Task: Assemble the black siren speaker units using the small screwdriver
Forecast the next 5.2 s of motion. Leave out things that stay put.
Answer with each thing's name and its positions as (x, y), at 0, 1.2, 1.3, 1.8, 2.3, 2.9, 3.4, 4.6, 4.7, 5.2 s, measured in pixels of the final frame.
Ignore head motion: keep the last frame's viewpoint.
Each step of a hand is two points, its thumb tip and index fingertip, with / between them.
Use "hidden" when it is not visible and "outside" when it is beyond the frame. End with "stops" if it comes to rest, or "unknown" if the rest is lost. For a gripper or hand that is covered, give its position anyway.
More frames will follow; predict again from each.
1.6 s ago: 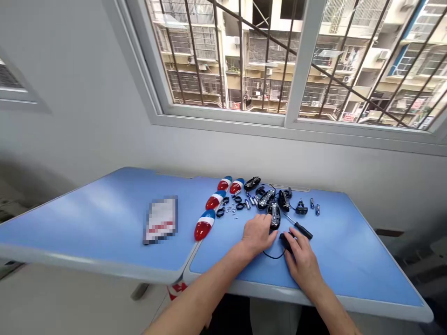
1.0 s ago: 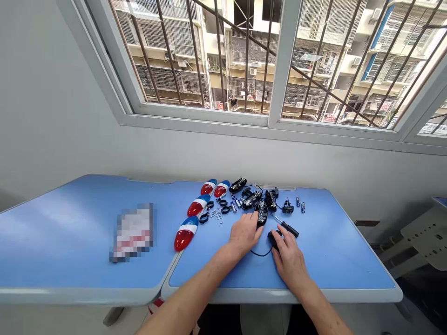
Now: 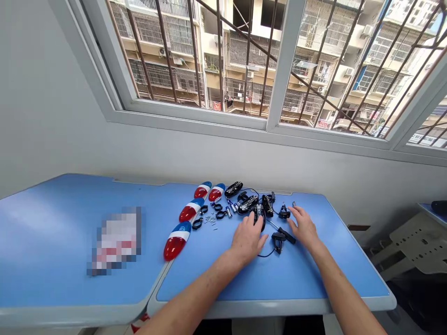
blue and silver AA battery: (294, 205) (295, 207) (295, 209) (302, 217) (304, 228) hidden hidden (225, 236) (224, 234) (224, 228)
blue and silver AA battery: hidden (299, 210) hidden hidden hidden hidden hidden hidden hidden (212, 236)
left hand: (263, 235)/(262, 219) (261, 235)/(266, 227) (261, 236)/(266, 228) (262, 237)/(269, 219) (265, 235)/(274, 224) (254, 267)/(263, 252) (210, 266)/(219, 262) (206, 247)/(208, 244) (210, 244)/(209, 242) (208, 244)/(213, 243)
right hand: (291, 220)/(288, 208) (295, 208)/(296, 207) (297, 209)/(297, 209) (305, 218)/(304, 217) (309, 230)/(307, 229) (263, 261)/(256, 258) (231, 254)/(220, 255) (232, 241)/(233, 244) (230, 238)/(232, 241) (228, 237)/(223, 235)

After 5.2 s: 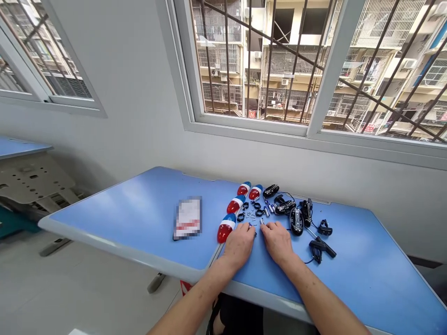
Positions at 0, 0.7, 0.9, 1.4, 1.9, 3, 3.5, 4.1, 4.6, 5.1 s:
black siren unit with wired button: (296, 221) (296, 221) (296, 221) (296, 216) (296, 220) (298, 226) (298, 227) stops
black siren unit with wired button: (306, 213) (306, 213) (306, 213) (306, 213) (306, 213) (306, 212) (315, 220) (316, 218) (324, 222) (329, 222)
left hand: (250, 234)/(253, 234) (259, 237)/(265, 234) (282, 249)/(292, 239) (297, 242)/(304, 229) (314, 252)/(319, 240) (299, 239)/(307, 228) (299, 240)/(306, 231) (301, 241)/(300, 217) stops
right hand: (266, 232)/(261, 229) (281, 239)/(274, 226) (299, 249)/(295, 230) (330, 258)/(320, 244) (344, 261)/(338, 249) (349, 237)/(340, 234) (362, 238)/(352, 233) (328, 227)/(321, 208) (327, 230)/(326, 215) (330, 228)/(331, 216)

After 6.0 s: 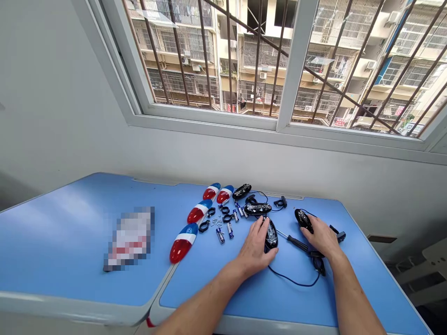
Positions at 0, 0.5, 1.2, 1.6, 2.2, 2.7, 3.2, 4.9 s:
black siren unit with wired button: (270, 235) (270, 235) (269, 236) (268, 235) (263, 230) (266, 231) (259, 221) (259, 221)
black siren unit with wired button: (304, 221) (304, 221) (302, 221) (303, 222) (299, 221) (302, 223) (301, 223) (303, 206)
left hand: (275, 249)/(270, 219) (273, 249)/(267, 219) (272, 252)/(267, 220) (270, 253)/(268, 219) (266, 245)/(265, 217) (269, 242)/(265, 218) (278, 229)/(295, 209) (306, 218)/(304, 205)
right hand: (304, 226)/(306, 217) (303, 226)/(307, 214) (302, 227)/(304, 214) (303, 228)/(305, 215) (300, 226)/(302, 211) (338, 240)/(338, 225) (303, 231)/(302, 216) (316, 216)/(316, 208)

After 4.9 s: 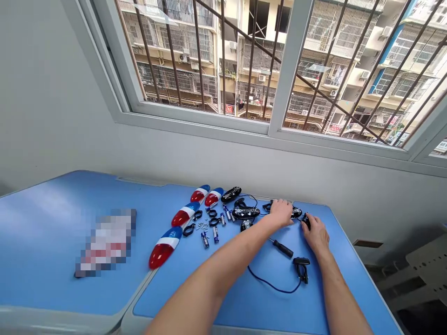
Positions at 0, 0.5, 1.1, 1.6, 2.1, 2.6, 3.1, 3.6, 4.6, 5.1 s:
black siren unit with wired button: (247, 226) (251, 239) (253, 242) (253, 246) (273, 222) (295, 224) (296, 225) (294, 222) (287, 227) (287, 227)
small black-handled screwdriver: (279, 246) (279, 246) (279, 246) (279, 246) (279, 246) (279, 246) (279, 246) (279, 246) (298, 270) (302, 283)
left hand: (294, 223)/(292, 211) (238, 235)/(250, 238) (240, 252)/(248, 239) (245, 260)/(244, 249) (268, 234)/(265, 224) (291, 236)/(289, 227) (293, 235)/(292, 227) (294, 231)/(293, 227) (304, 304)/(302, 312) (262, 234)/(267, 221)
right hand: (304, 221)/(304, 214) (311, 231)/(306, 224) (294, 282)/(297, 253) (296, 305)/(291, 271) (322, 259)/(321, 242) (319, 239)/(320, 229) (312, 242)/(314, 229) (311, 242)/(319, 228) (320, 243)/(320, 233) (320, 244)/(319, 234)

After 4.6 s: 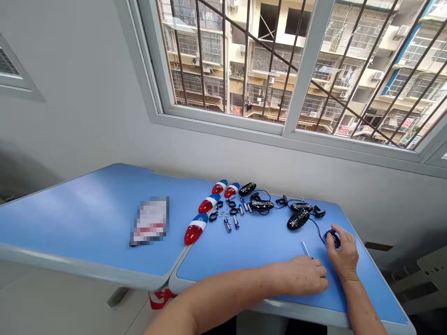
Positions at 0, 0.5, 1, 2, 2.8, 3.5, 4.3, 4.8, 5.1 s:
black siren unit with wired button: (262, 206) (264, 206) (267, 206) (281, 212) (283, 213) (277, 214) stops
black siren unit with wired button: (247, 189) (247, 189) (247, 189) (247, 189) (247, 189) (248, 187) (253, 185) (262, 193) (265, 195)
small black-handled screwdriver: (309, 256) (312, 267) stops
left hand: (315, 283)/(313, 289) (276, 223)/(281, 212) (261, 212)/(261, 209) (278, 221)/(276, 216) (278, 230)/(281, 210) (251, 189)/(249, 188) (255, 190)/(253, 190) (265, 198)/(263, 197) (267, 200)/(264, 196)
right hand: (330, 233)/(330, 224) (329, 234)/(329, 226) (330, 234)/(328, 228) (331, 234)/(328, 229) (332, 234)/(329, 228) (265, 201)/(268, 198) (260, 200)/(260, 197) (276, 202)/(272, 199) (276, 205)/(274, 203)

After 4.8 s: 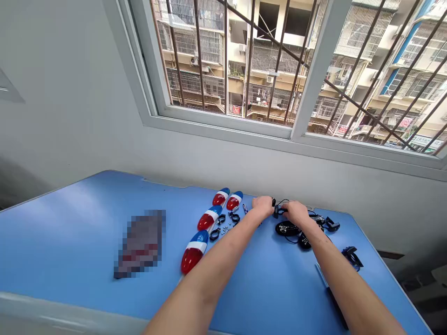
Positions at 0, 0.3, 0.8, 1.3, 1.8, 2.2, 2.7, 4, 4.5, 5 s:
small black-handled screwdriver: (331, 295) (331, 295) (331, 295) (331, 295) (331, 295) (327, 279) (334, 275) (338, 291) stops
right hand: (285, 214)/(280, 209) (286, 217)/(283, 214) (288, 214)/(285, 212) (296, 222)/(292, 218) (312, 240)/(306, 237) (324, 278)/(322, 271) (327, 268)/(326, 265) (274, 266)/(265, 256) (260, 229)/(255, 224) (253, 231)/(252, 228)

